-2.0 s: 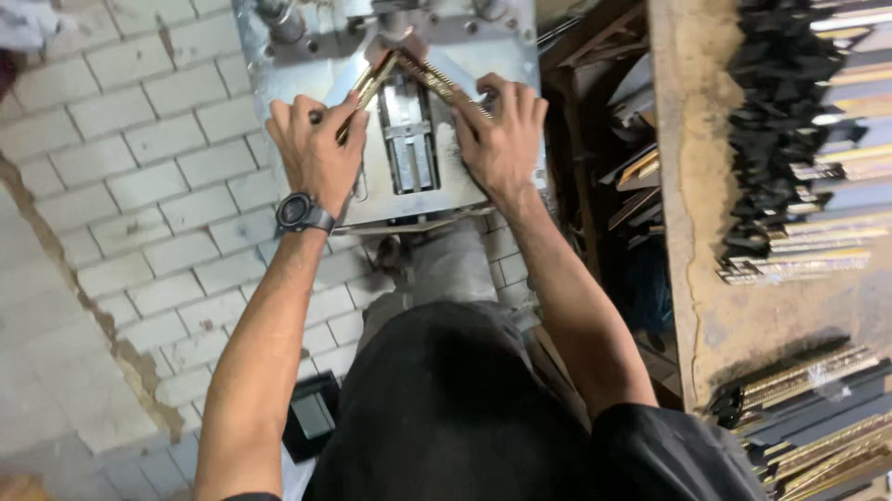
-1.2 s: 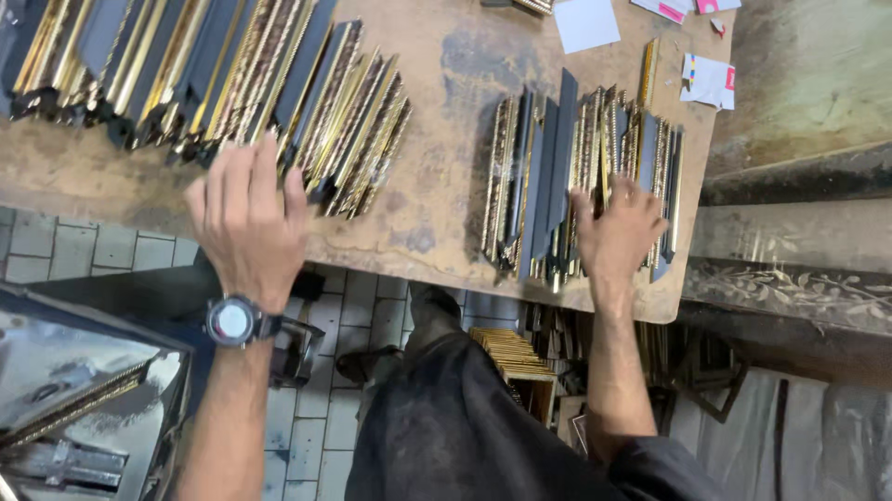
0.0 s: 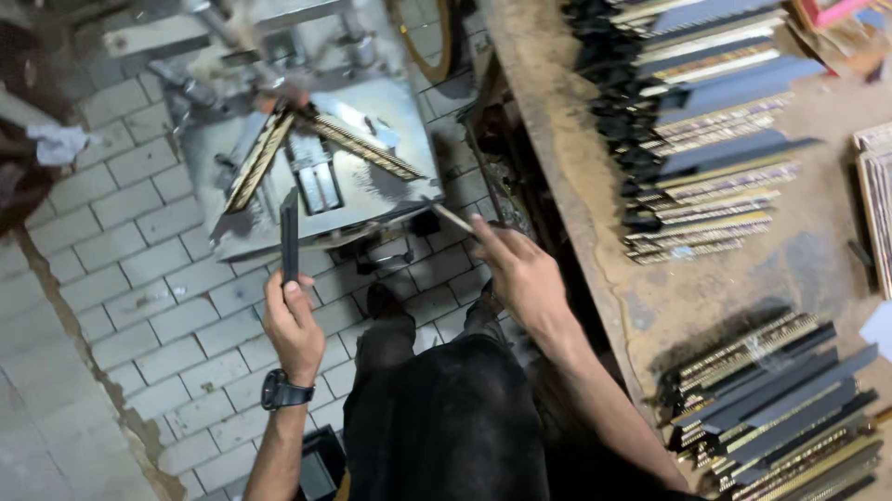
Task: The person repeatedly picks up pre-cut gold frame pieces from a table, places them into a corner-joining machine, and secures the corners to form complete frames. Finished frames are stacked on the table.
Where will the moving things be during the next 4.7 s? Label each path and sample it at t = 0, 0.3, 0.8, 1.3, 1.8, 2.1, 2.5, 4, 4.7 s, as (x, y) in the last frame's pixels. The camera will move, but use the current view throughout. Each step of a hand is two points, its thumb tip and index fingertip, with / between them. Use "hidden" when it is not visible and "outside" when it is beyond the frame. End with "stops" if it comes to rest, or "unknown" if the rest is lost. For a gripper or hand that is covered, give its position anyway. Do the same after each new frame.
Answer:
gold frame strip: (259, 163) (259, 163) (295, 192) (306, 201) (306, 201) (306, 201) (306, 201) (248, 292) (311, 263)
gold frame strip: (362, 146) (362, 146) (362, 146) (362, 146) (362, 146) (362, 146) (362, 146) (298, 211) (291, 158)
gold frame strip: (290, 244) (226, 191) (272, 141) (275, 138) (278, 141) (280, 142) (280, 147) (317, 164) (333, 125)
gold frame strip: (463, 225) (317, 134) (357, 144) (329, 122) (332, 124) (330, 124) (329, 128) (384, 241) (358, 216)
left hand: (292, 284)/(301, 276) (209, 251)/(197, 229) (275, 163)/(263, 150) (280, 162)/(270, 147) (283, 162)/(270, 147) (282, 165)/(272, 149) (284, 165)/(274, 151) (258, 226)/(252, 218) (278, 163)/(268, 146)
right hand: (492, 261)/(480, 224) (355, 155)/(319, 125) (373, 158)/(367, 142) (345, 136)/(340, 121) (345, 137)/(340, 119) (343, 138)/(338, 121) (341, 141)/(338, 124) (357, 173)/(341, 158) (364, 144)/(355, 130)

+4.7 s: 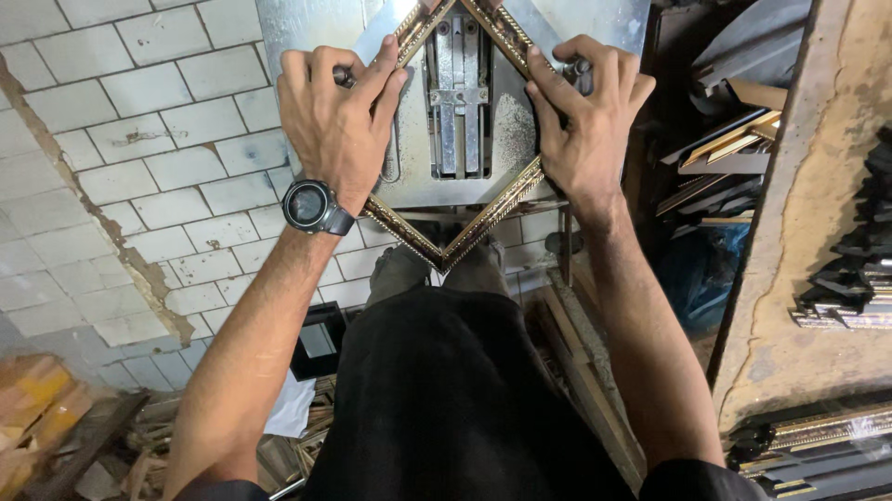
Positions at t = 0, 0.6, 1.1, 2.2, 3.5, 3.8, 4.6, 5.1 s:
gold frame strip: (397, 227) (400, 229) (394, 231) (339, 293) (512, 53) (515, 49) (511, 45) (512, 8)
gold frame strip: (401, 49) (408, 41) (407, 47) (227, 216) (497, 215) (498, 215) (485, 218) (466, 173)
gold frame strip: (513, 45) (517, 42) (509, 51) (326, 130) (392, 229) (397, 224) (384, 233) (372, 184)
gold frame strip: (499, 209) (501, 214) (493, 222) (442, 220) (414, 43) (418, 37) (408, 39) (384, 1)
rectangular gold picture frame: (449, 125) (452, 128) (449, 144) (332, 218) (453, 134) (455, 129) (444, 140) (434, 87)
left hand: (400, 77)/(397, 43) (399, 76)/(396, 45) (405, 97)/(397, 77) (221, 309)/(239, 307) (406, 93)/(395, 55) (399, 84)/(395, 56) (396, 84)/(393, 58) (323, 27)/outside
right hand: (540, 90)/(538, 62) (537, 81)/(538, 58) (531, 100)/(533, 75) (570, 115)/(583, 54) (533, 93)/(531, 58) (534, 89)/(533, 59) (526, 94)/(534, 75) (508, 54)/outside

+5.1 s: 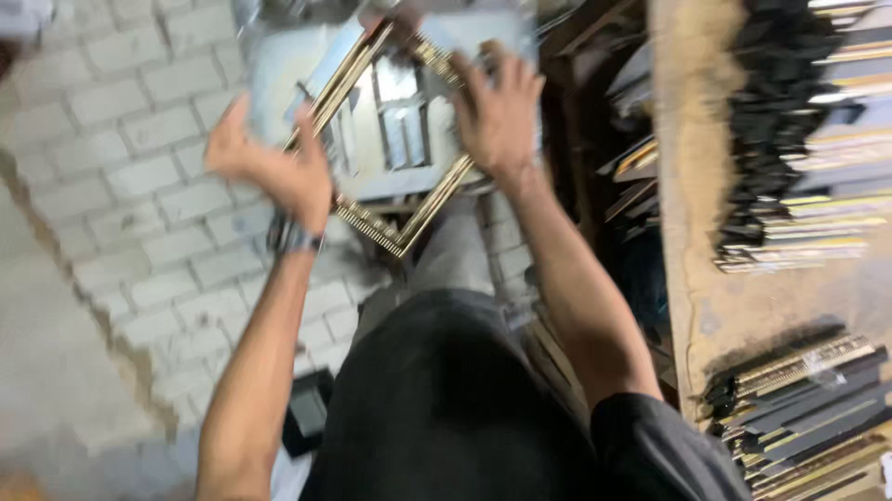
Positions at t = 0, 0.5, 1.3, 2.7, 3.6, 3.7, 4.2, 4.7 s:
gold frame strip: (439, 67) (712, 266) hidden hidden hidden hidden hidden hidden
gold frame strip: (439, 199) (570, 309) hidden hidden hidden hidden hidden hidden
gold frame strip: (362, 223) (539, 212) hidden hidden hidden hidden hidden hidden
gold frame strip: (341, 86) (660, 163) hidden hidden hidden hidden hidden hidden
gold frame strip: hidden hidden hidden (347, 87) (360, 36) (361, 27) (345, 30) (341, 41)
gold frame strip: hidden hidden hidden (477, 72) (446, 36) (444, 23) (438, 27) (427, 28)
rectangular gold picture frame: (393, 136) (620, 242) outside hidden hidden hidden hidden hidden
left hand: (300, 114)/(228, 100) (502, 246)/(507, 206) (746, 28)/(743, 17) (350, 126)/(339, 105) (363, 76)/(353, 53) (365, 68)/(353, 46) (359, 83)/(354, 62) (335, 81)/(323, 66)
right hand: (442, 99)/(448, 55) (591, 319)/(604, 292) outside (515, 122)/(507, 78) (468, 60)/(463, 32) (464, 57)/(465, 28) (462, 67)/(459, 44) (446, 54)/(442, 27)

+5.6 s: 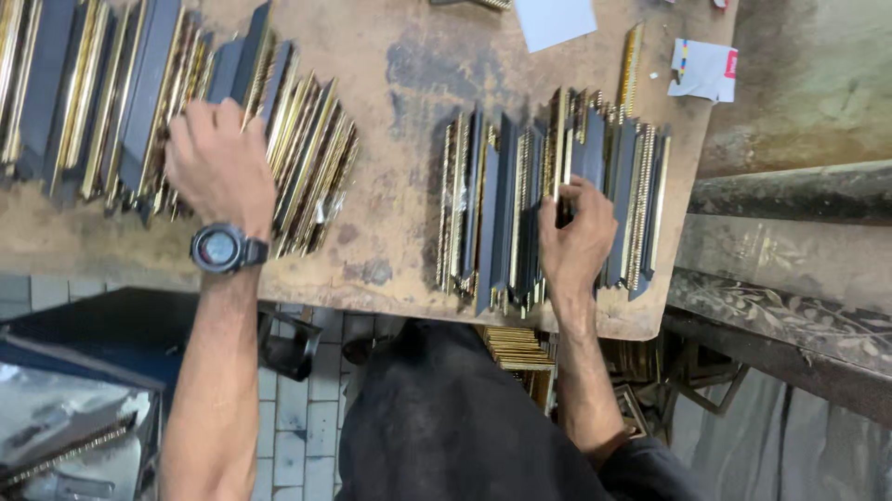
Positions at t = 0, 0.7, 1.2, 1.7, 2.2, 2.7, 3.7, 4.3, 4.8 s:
gold frame strip: (70, 452) (70, 452) (70, 452) (70, 452) (70, 452) (70, 452) outside outside outside
gold frame strip: (563, 160) (288, 273) outside outside outside outside outside (51, 410) (50, 422)
left hand: (255, 114)/(228, 112) outside outside outside outside outside outside outside outside
right hand: (556, 200)/(568, 196) (315, 300)/(294, 275) outside outside outside outside outside outside outside

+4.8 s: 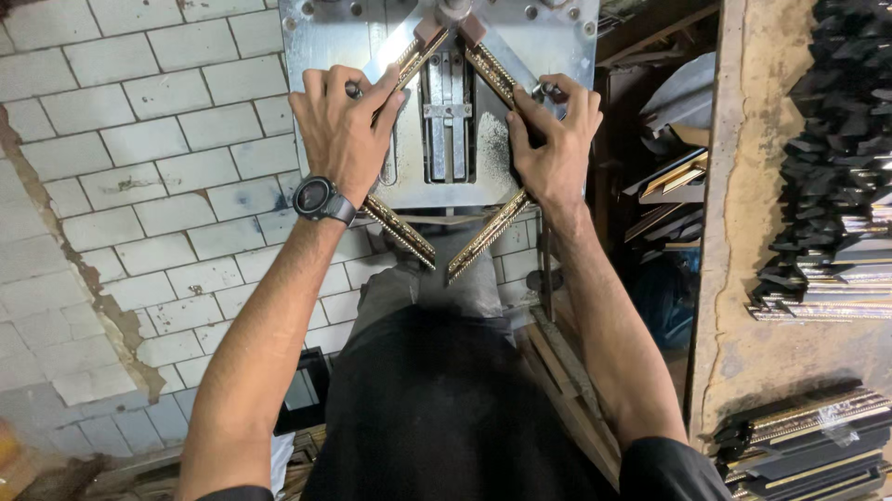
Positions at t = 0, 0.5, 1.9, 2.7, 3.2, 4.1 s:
gold frame strip: (399, 230) (400, 228) (391, 206) (458, 213) (493, 102) (492, 67)
gold frame strip: (407, 72) (410, 71) (406, 38) (474, 344) (480, 247) (483, 208)
gold frame strip: (502, 81) (490, 71) (495, 59) (379, 305) (407, 254) (398, 239)
gold frame strip: (488, 237) (480, 220) (479, 207) (346, 207) (394, 97) (407, 81)
rectangular gold picture frame: hidden (445, 151) (443, 151) (424, 204) (442, 160) (439, 166)
left hand: (402, 96)/(397, 73) (402, 99)/(395, 76) (402, 107)/(397, 92) (326, 253)/(319, 241) (386, 149)/(386, 122) (403, 108)/(397, 82)
right hand: (512, 120)/(520, 94) (494, 101)/(501, 80) (492, 101)/(509, 99) (482, 210)/(512, 185) (505, 161)/(521, 126) (499, 98)/(504, 76)

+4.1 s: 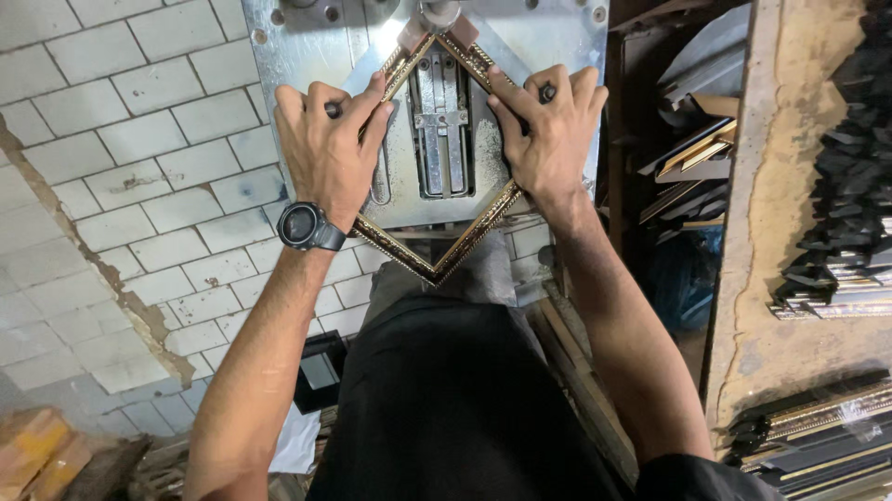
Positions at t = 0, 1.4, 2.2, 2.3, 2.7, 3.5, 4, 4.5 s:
gold frame strip: hidden hidden hidden hidden (684, 258) (362, 119) (356, 37) (353, 42)
gold frame strip: hidden hidden hidden hidden (800, 486) (595, 218) (445, 45) (438, 47)
rectangular gold picture frame: (436, 156) (419, 169) (868, 207) (832, 229) stops
left hand: (391, 106)/(384, 78) (338, 262)/(368, 276) (803, 192)/(839, 152) (791, 187)/(822, 153) (674, 286)/(671, 262) (333, 156)/(327, 125) (345, 80)/(336, 52) (346, 76)/(338, 47)
right hand: (497, 93)/(501, 69) (454, 287)/(450, 265) outside outside (791, 473)/(813, 493) (579, 244)/(593, 212) (468, 97)/(462, 59) (457, 78)/(451, 41)

